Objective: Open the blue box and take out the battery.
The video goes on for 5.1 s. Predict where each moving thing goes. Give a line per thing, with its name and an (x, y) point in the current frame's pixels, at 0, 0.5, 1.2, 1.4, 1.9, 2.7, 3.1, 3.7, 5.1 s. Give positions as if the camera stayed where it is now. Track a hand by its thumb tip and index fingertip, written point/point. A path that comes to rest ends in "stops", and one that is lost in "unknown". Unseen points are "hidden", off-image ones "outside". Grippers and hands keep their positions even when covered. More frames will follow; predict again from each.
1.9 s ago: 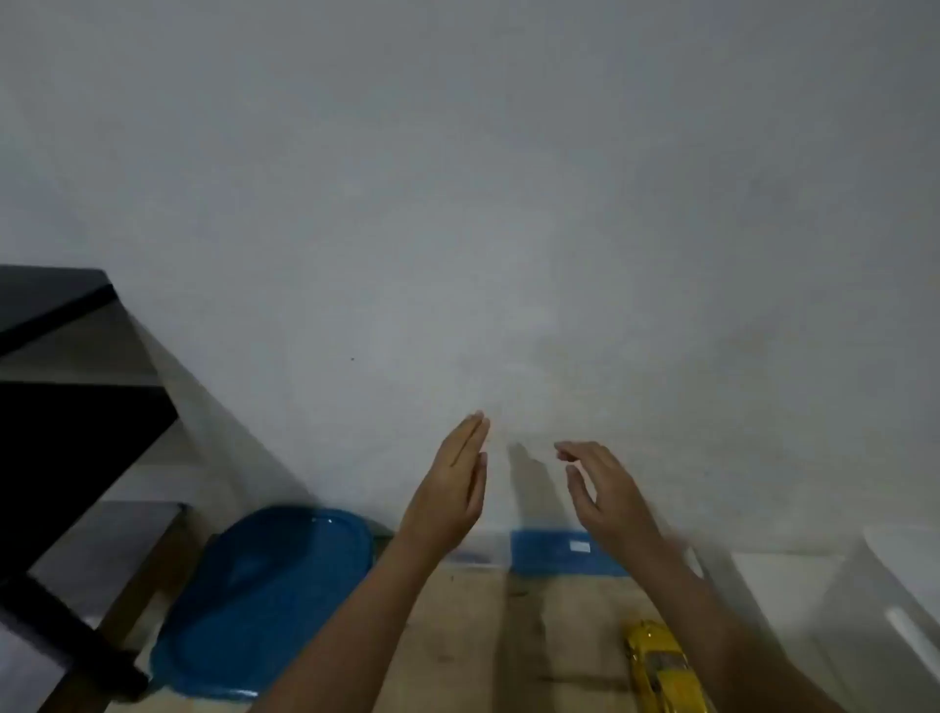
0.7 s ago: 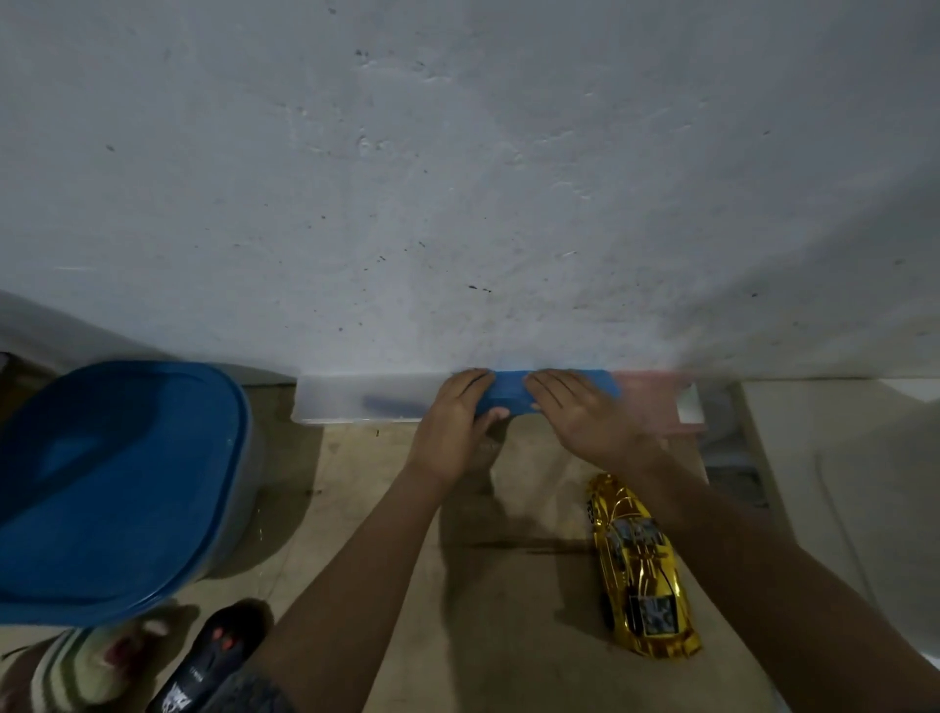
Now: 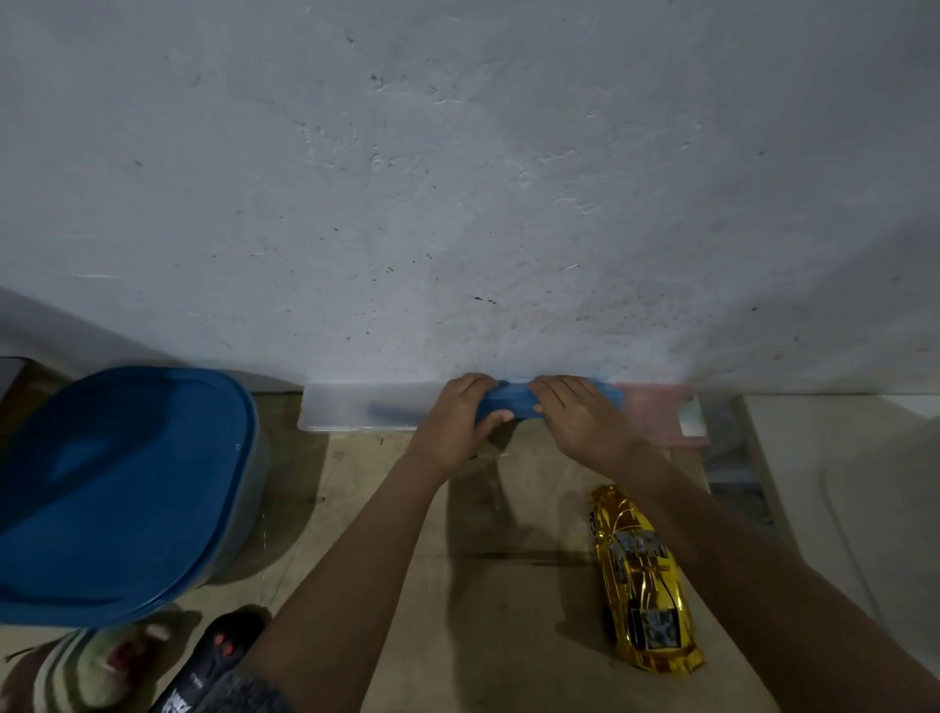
blue plastic box: (549, 400) (548, 400) (544, 400) (542, 402) (537, 421) (546, 409) (545, 414) (534, 427) (536, 406)
bunch of blue and white batteries: hidden hidden hidden hidden (534, 428) (496, 440) (486, 449) (540, 436) (537, 447)
left hand: (509, 407)/(497, 377) (508, 405)/(500, 378) (504, 401)/(499, 378) (508, 402)/(501, 377) (515, 400)/(510, 368) (486, 367)/(493, 364) (487, 370)/(494, 365) (492, 408)/(502, 398) (483, 433)/(498, 400)
right hand: (548, 409)/(537, 388) (545, 409)/(535, 390) (540, 395)/(539, 387) (538, 396)/(538, 391) (545, 389)/(546, 387) (488, 444)/(499, 424) (473, 447)/(491, 435) (520, 440)/(533, 435) (562, 424)/(549, 398)

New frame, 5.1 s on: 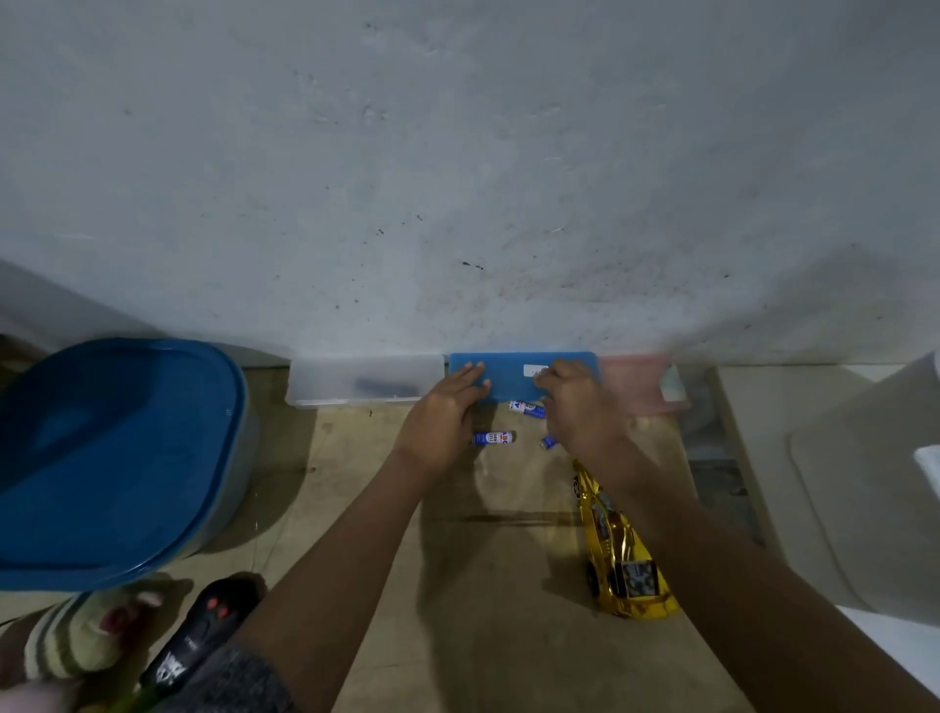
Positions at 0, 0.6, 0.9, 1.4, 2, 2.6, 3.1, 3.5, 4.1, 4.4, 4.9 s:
clear plastic box: (366, 379) (366, 379) (353, 379) (352, 375) (350, 374) (327, 385) (319, 375) (313, 378) (353, 421) stops
black-handled screwdriver: hidden hidden hidden hidden hidden (357, 385) (356, 392) (367, 398) (486, 395) (670, 476) (668, 569)
left hand: (471, 403)/(485, 372) (343, 417)/(286, 376) (330, 404)/(292, 377) (326, 391)/(297, 365) (326, 383)/(298, 363) (324, 401)/(287, 376) (318, 414)/(290, 392) (317, 412)/(287, 388) (311, 415)/(292, 390) (493, 439)/(473, 391) (664, 533)/(588, 448)
right hand: (547, 393)/(535, 369) (388, 401)/(365, 371) (370, 395)/(358, 365) (384, 403)/(363, 356) (405, 419)/(383, 369) (367, 355)/(369, 343) (373, 386)/(370, 382) (387, 398)/(383, 381) (498, 404)/(498, 398) (657, 476)/(658, 481) (658, 556)/(654, 551)

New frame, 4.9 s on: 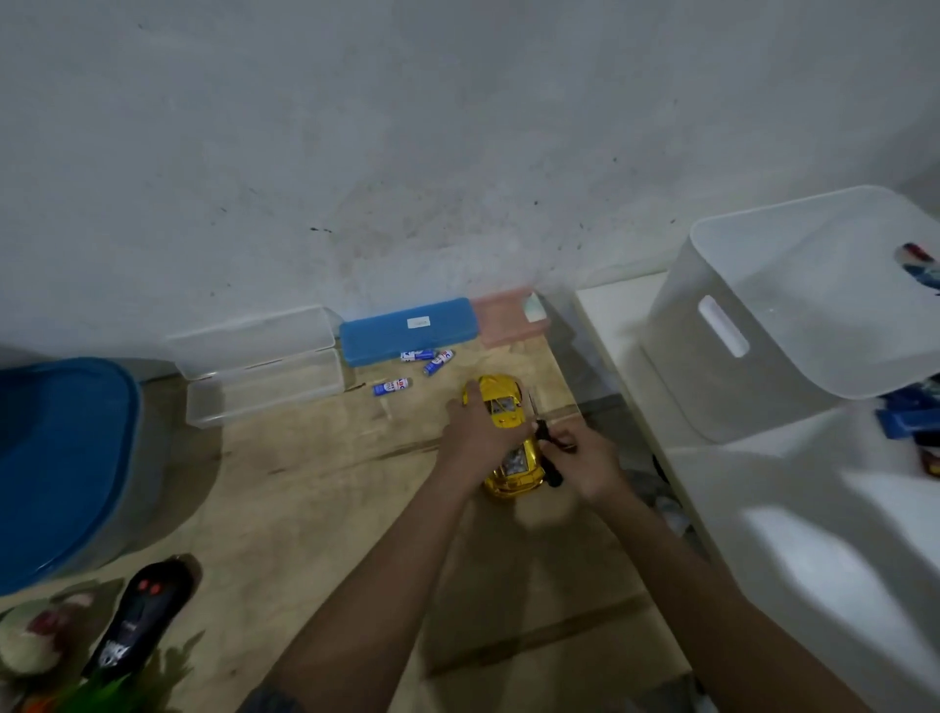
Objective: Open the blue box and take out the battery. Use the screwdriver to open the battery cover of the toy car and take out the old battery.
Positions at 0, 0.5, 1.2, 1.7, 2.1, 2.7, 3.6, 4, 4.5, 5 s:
black-handled screwdriver: (545, 445) (506, 457) (506, 457) (506, 457) (506, 457) (506, 457) (417, 321) (346, 305) stops
gold toy car: (507, 435) (419, 421) (293, 173) (309, 164) (319, 147) (365, 276) (302, 365) (280, 322) (289, 319) (289, 319)
black battery cover: hidden hidden (289, 163) (303, 157) (315, 142) (364, 282) (302, 372) (277, 329) (286, 325) (291, 330)
left hand: (537, 419)/(471, 373) (407, 413)/(401, 388) (213, 107)/(238, 89) (338, 264)/(235, 60) (347, 249)/(281, 77) (386, 356)/(342, 262) (332, 432)/(279, 351) (317, 390)/(248, 304) (324, 385)/(261, 298) (321, 380)/(268, 298)
right hand: (542, 443)/(540, 441) (508, 435)/(502, 423) (292, 216)/(310, 171) (336, 203)/(337, 71) (354, 195)/(355, 53) (384, 319)/(390, 216) (427, 328)/(422, 314) (357, 307)/(352, 296) (358, 303)/(350, 295) (356, 288)/(352, 292)

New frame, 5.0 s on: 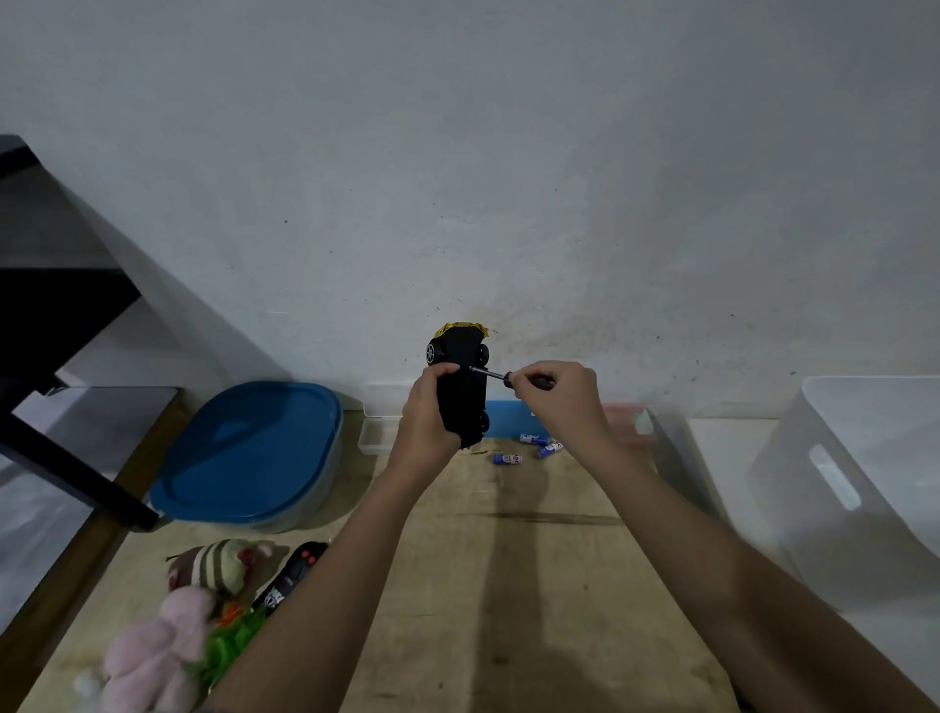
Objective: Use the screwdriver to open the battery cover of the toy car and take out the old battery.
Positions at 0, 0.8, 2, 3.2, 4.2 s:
black-handled screwdriver: (513, 378) (516, 385) (435, 370) (393, 369) (555, 516)
gold toy car: (460, 385) (466, 388) (424, 391) (411, 402) (430, 481)
black battery cover: (463, 393) (469, 398) (421, 398) (403, 406) (426, 480)
left hand: (472, 432)/(456, 368) (473, 435)/(460, 370) (441, 440)/(419, 374) (425, 447)/(405, 384) (438, 532)/(423, 464)
right hand: (516, 372)/(512, 375) (517, 371)/(525, 377) (476, 366)/(457, 364) (459, 354)/(440, 342) (563, 522)/(572, 504)

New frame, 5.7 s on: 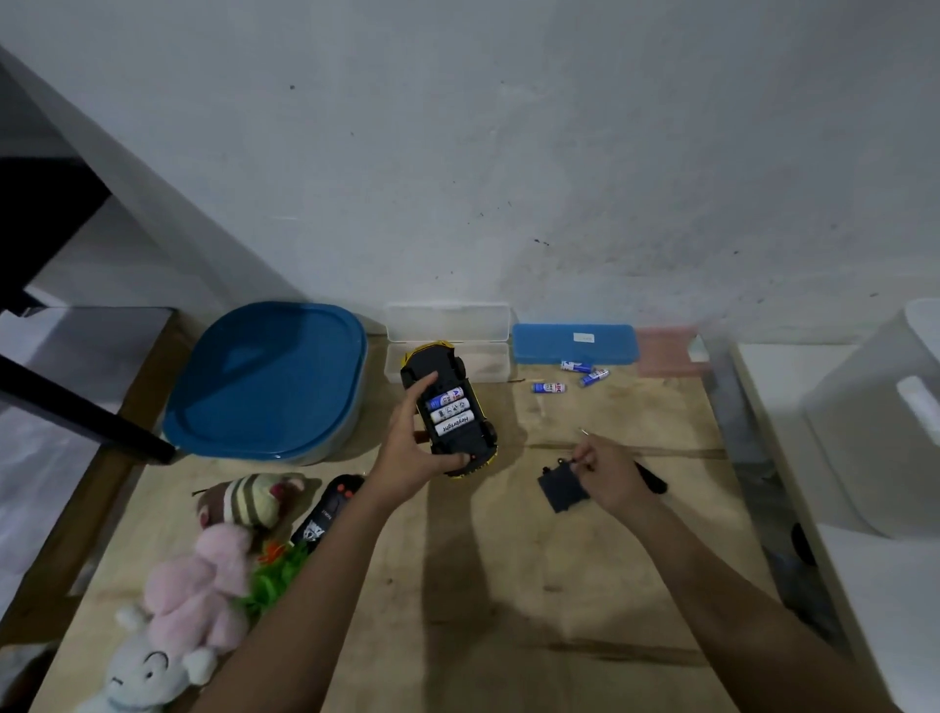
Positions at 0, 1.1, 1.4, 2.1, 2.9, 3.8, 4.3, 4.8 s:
gold toy car: (449, 407) (470, 365) (475, 362) (481, 346) (504, 327) (515, 331) (510, 347) (492, 326)
blue and white battery: (445, 398) (466, 356) (472, 353) (483, 333) hidden hidden hidden hidden
white battery with dark lettering: (449, 410) (473, 369) (479, 366) (481, 352) (514, 331) (527, 337) (516, 346) (588, 323)
white battery with dark lettering: (454, 422) (479, 381) (484, 378) (490, 363) (505, 351) (505, 363) (506, 370) (500, 346)
left hand: (468, 463)/(441, 375) (494, 422)/(456, 324) (500, 421)/(465, 321) (504, 406)/(471, 305) (533, 394)/(490, 284) (537, 408)/(504, 289) (531, 426)/(498, 301) (516, 399)/(468, 283)
right hand: (578, 467)/(575, 464) (497, 389)/(479, 345) (502, 378)/(486, 338) (484, 330)/(490, 317) (493, 330)/(520, 320) (508, 339)/(536, 326) (501, 347)/(495, 332) (584, 256)/(576, 305)

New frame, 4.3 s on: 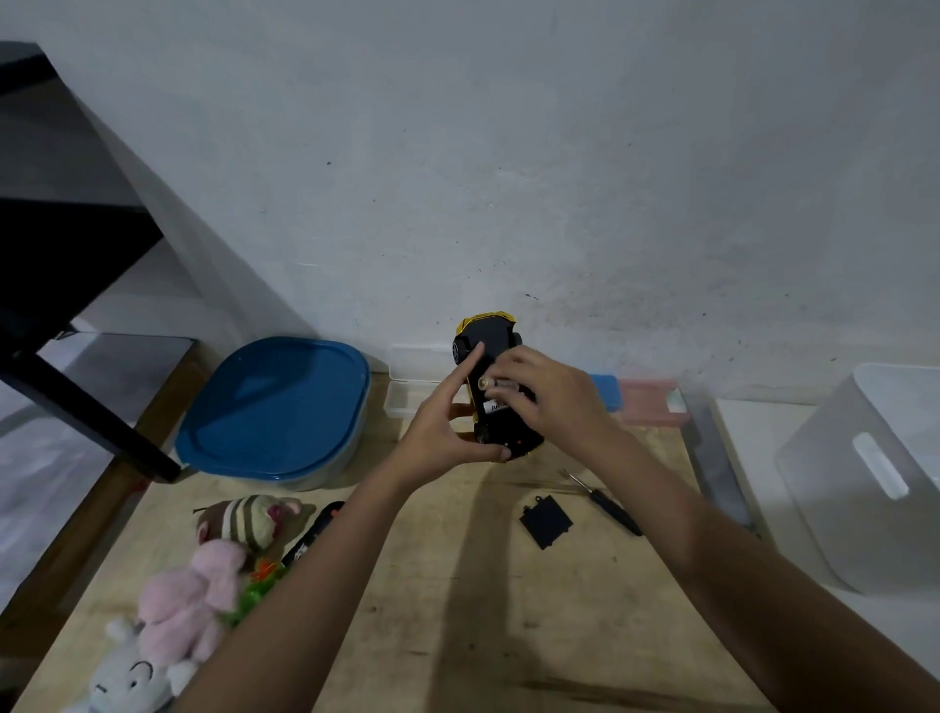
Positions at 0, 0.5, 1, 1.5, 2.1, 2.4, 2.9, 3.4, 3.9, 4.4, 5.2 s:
gold toy car: (496, 384) (481, 364) (478, 352) (481, 348) (495, 341) (472, 330) (489, 350) (495, 357) (498, 361) (479, 359) (463, 374)
white battery with dark lettering: (502, 384) (564, 365) (574, 365) (559, 358) (547, 355) hidden hidden hidden hidden hidden hidden
white battery with dark lettering: (492, 404) (487, 382) (486, 370) (490, 366) (502, 366) (487, 345) (507, 354) (513, 356) (518, 360) (496, 358) (484, 368)
left hand: (513, 456)/(488, 344) (500, 430)/(462, 326) (500, 419)/(458, 316) (510, 415)/(462, 311) (524, 409)/(485, 307) (516, 390)/(446, 293) (469, 358)/(429, 270) (484, 375)/(460, 327) (491, 377)/(473, 333) (471, 374)/(442, 334) (455, 383)/(425, 348)
right hand: (489, 383)/(484, 371) (561, 309)/(554, 350) (557, 327)/(551, 352) (523, 348)/(516, 350) (505, 342)/(501, 346) (522, 331)/(532, 350) (531, 331)/(528, 323) (519, 334)/(527, 348) (523, 341)/(533, 340) (510, 330)/(543, 301) (479, 378)/(485, 347)

